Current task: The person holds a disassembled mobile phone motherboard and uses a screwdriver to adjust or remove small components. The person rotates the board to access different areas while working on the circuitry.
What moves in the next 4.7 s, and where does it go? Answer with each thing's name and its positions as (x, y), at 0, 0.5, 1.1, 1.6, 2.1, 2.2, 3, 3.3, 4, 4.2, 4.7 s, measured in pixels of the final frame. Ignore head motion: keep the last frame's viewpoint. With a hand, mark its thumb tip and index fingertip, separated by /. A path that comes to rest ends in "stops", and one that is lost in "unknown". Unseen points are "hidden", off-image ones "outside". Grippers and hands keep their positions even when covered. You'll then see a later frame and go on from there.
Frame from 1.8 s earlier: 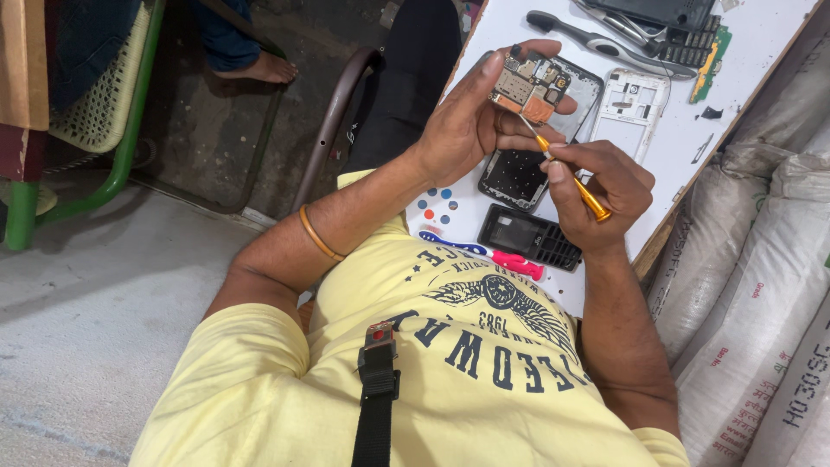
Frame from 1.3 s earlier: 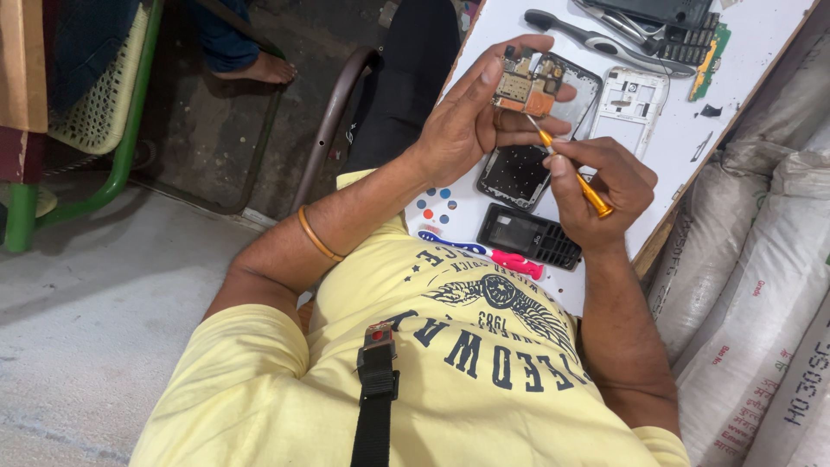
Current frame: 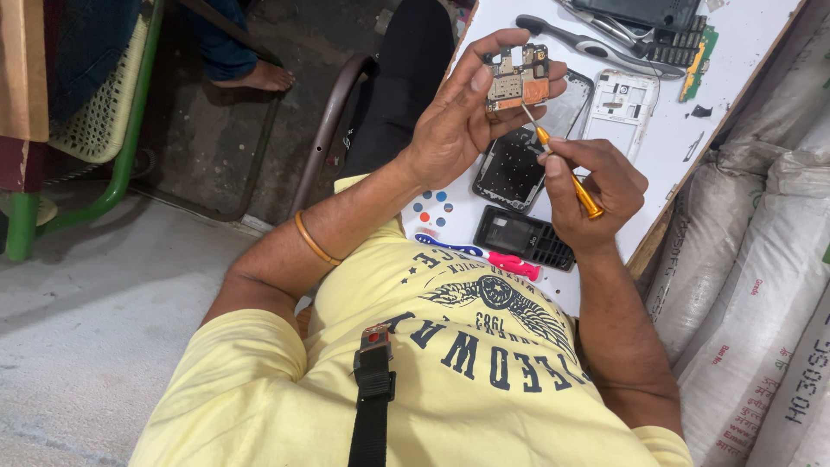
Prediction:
phone motherboard with copper patch: (517, 78) (519, 80) (528, 103) (547, 124) (547, 145) (560, 139) (550, 138) (546, 124) (555, 114) stops
orange precision screwdriver: (565, 166) (571, 171) (568, 189) (594, 164) (597, 141) (611, 137) (608, 135) (619, 128) (639, 124) (623, 125) (615, 123)
left hand: (475, 72)/(517, 43) (480, 76)/(521, 46) (500, 91)/(536, 64) (541, 154)/(552, 97) (540, 177)/(553, 104) (531, 144)/(541, 95) (516, 133)/(523, 113) (513, 125)/(514, 108) (508, 113)/(521, 106) stops
right hand: (555, 154)/(556, 141) (560, 159)/(558, 145) (559, 176)/(557, 161) (525, 189)/(567, 136) (530, 172)/(576, 116) (537, 172)/(587, 111) (535, 168)/(587, 111) (539, 163)/(598, 101) (553, 152)/(615, 97) (558, 148)/(590, 128) (565, 145)/(582, 139)

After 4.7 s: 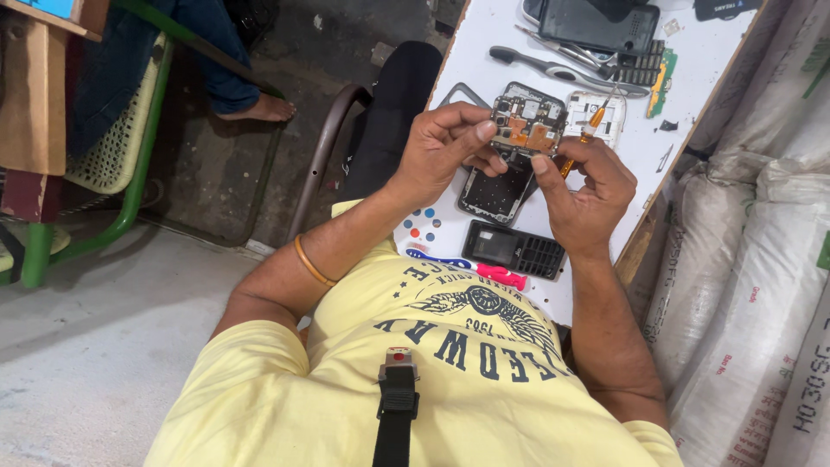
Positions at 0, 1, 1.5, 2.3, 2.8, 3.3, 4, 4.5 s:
left hand: (484, 128)/(498, 123) (487, 127)/(499, 126) (486, 120)/(498, 114) (503, 144)/(510, 127) (498, 138)/(507, 129) (501, 143)/(509, 126) (484, 122)/(510, 120) (483, 121)/(507, 126)
right hand: (538, 158)/(554, 152) (546, 154)/(549, 163) (543, 154)/(545, 162) (563, 146)/(561, 150) (550, 151)/(549, 156) (554, 149)/(550, 152) stops

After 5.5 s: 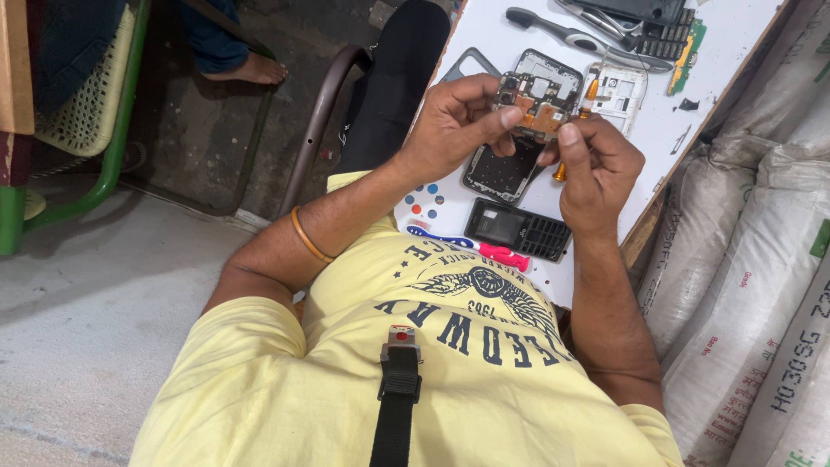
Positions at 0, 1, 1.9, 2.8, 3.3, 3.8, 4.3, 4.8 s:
phone motherboard with copper patch: (533, 110) (502, 95) (506, 94) (508, 95) (510, 99) (516, 107) (511, 100) (511, 97)
orange precision screwdriver: (580, 122) (609, 114) (584, 147) (585, 143) (581, 148) (603, 155) (601, 163) (581, 162)
left hand: (509, 116)/(521, 107) (510, 106)/(511, 97) (515, 110)/(513, 104) (517, 110)/(514, 108) (519, 114)/(514, 114) (524, 123)/(519, 125) (514, 116)/(514, 109) (515, 112)/(518, 105)
right hand: (571, 130)/(555, 134) (540, 153)/(585, 107) (590, 161)/(575, 133) (588, 155)/(576, 132) (567, 137)/(568, 125) (570, 133)/(588, 131) (581, 148)/(591, 133) (561, 149)/(572, 136)

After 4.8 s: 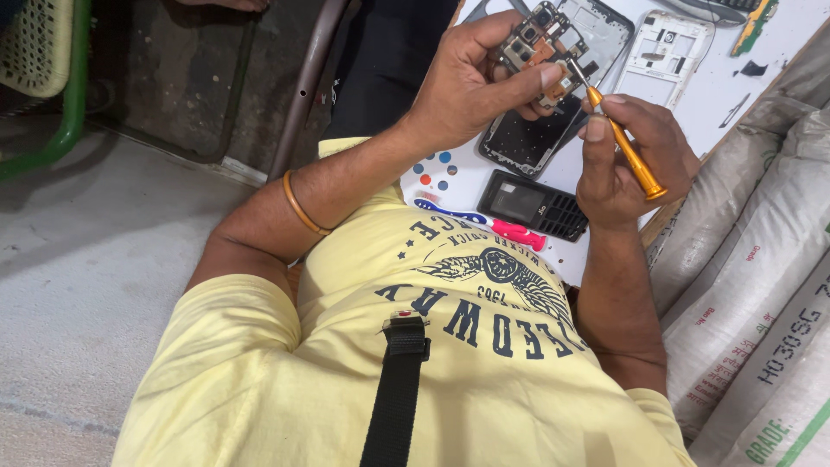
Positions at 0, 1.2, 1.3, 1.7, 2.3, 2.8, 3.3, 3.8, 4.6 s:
phone motherboard with copper patch: (545, 52) (554, 40) (555, 39) (561, 37) (553, 110) (558, 139) (572, 139) (571, 122) (562, 65)
orange precision screwdriver: (621, 135) (623, 136) (619, 135) (621, 132) (626, 185) (604, 185) (633, 156) (641, 140) (653, 116)
left hand: (549, 72)/(552, 63) (552, 78)/(562, 57) (546, 76)/(557, 53) (547, 73)/(557, 40) (542, 132)/(553, 100) (546, 170)/(556, 124) (560, 176)/(575, 132) (550, 105)/(568, 102) (529, 51)/(552, 25)
right hand: (599, 119)/(613, 104) (601, 119)/(613, 103) (596, 113)/(605, 98) (601, 112)/(612, 97) (608, 150)/(609, 134) (585, 160)/(596, 142) (610, 139)/(611, 125) (600, 118)/(609, 103) (628, 104)/(637, 71)

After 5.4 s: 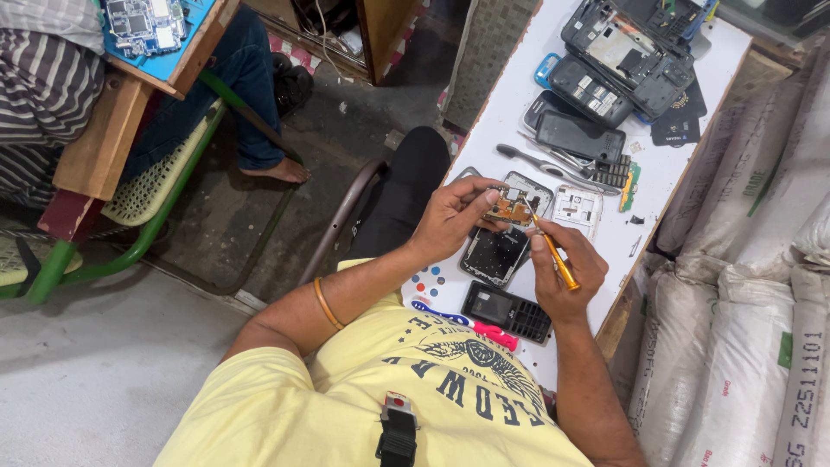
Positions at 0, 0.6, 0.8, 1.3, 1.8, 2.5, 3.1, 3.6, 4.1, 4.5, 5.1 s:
left hand: (491, 197)/(506, 189) (494, 199)/(509, 191) (494, 198)/(510, 191) (494, 199)/(511, 190) (495, 199)/(512, 188) (493, 195)/(509, 181) (495, 196)/(510, 177) (508, 214)/(514, 172) (500, 205)/(506, 167) (508, 223)/(512, 173) (509, 227)/(512, 179)

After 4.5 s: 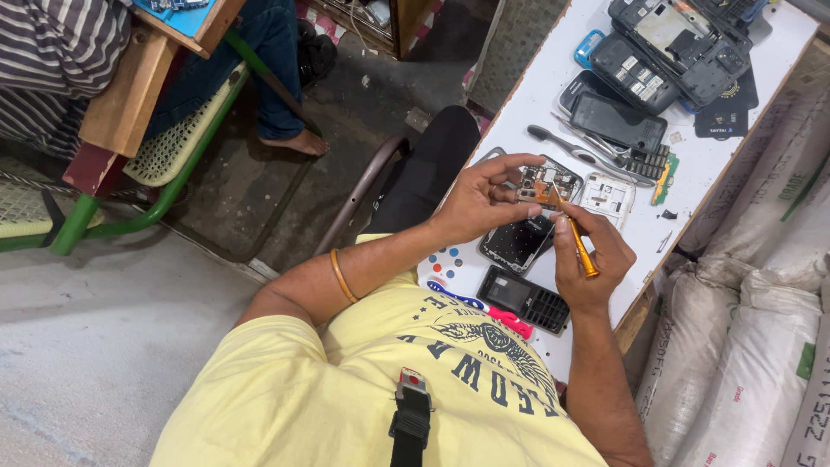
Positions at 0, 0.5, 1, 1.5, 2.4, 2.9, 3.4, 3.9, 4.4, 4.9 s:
phone motherboard with copper patch: (546, 187) (543, 189) (543, 191) (538, 191) (517, 175) (511, 168) (513, 171) (519, 144) (523, 158) (528, 163)
orange precision screwdriver: (577, 237) (567, 243) (580, 249) (581, 252) (585, 245) (532, 230) (521, 229) (572, 209) stops
left hand: (533, 212)/(541, 160) (533, 217)/(540, 167) (531, 221)/(536, 170) (528, 218)/(532, 167) (516, 185)/(521, 152) (508, 174)/(522, 145) (498, 166)/(524, 141) (487, 110)/(555, 107) (499, 122)/(563, 127) (505, 126)/(567, 137)
right hand: (563, 218)/(566, 204) (552, 225)/(553, 211) (564, 228)/(564, 218) (562, 233)/(559, 222) (566, 225)/(572, 212) (511, 206)/(513, 200) (501, 212)/(508, 208) (558, 191)/(567, 178) (560, 185)/(563, 171) (558, 186)/(560, 173)

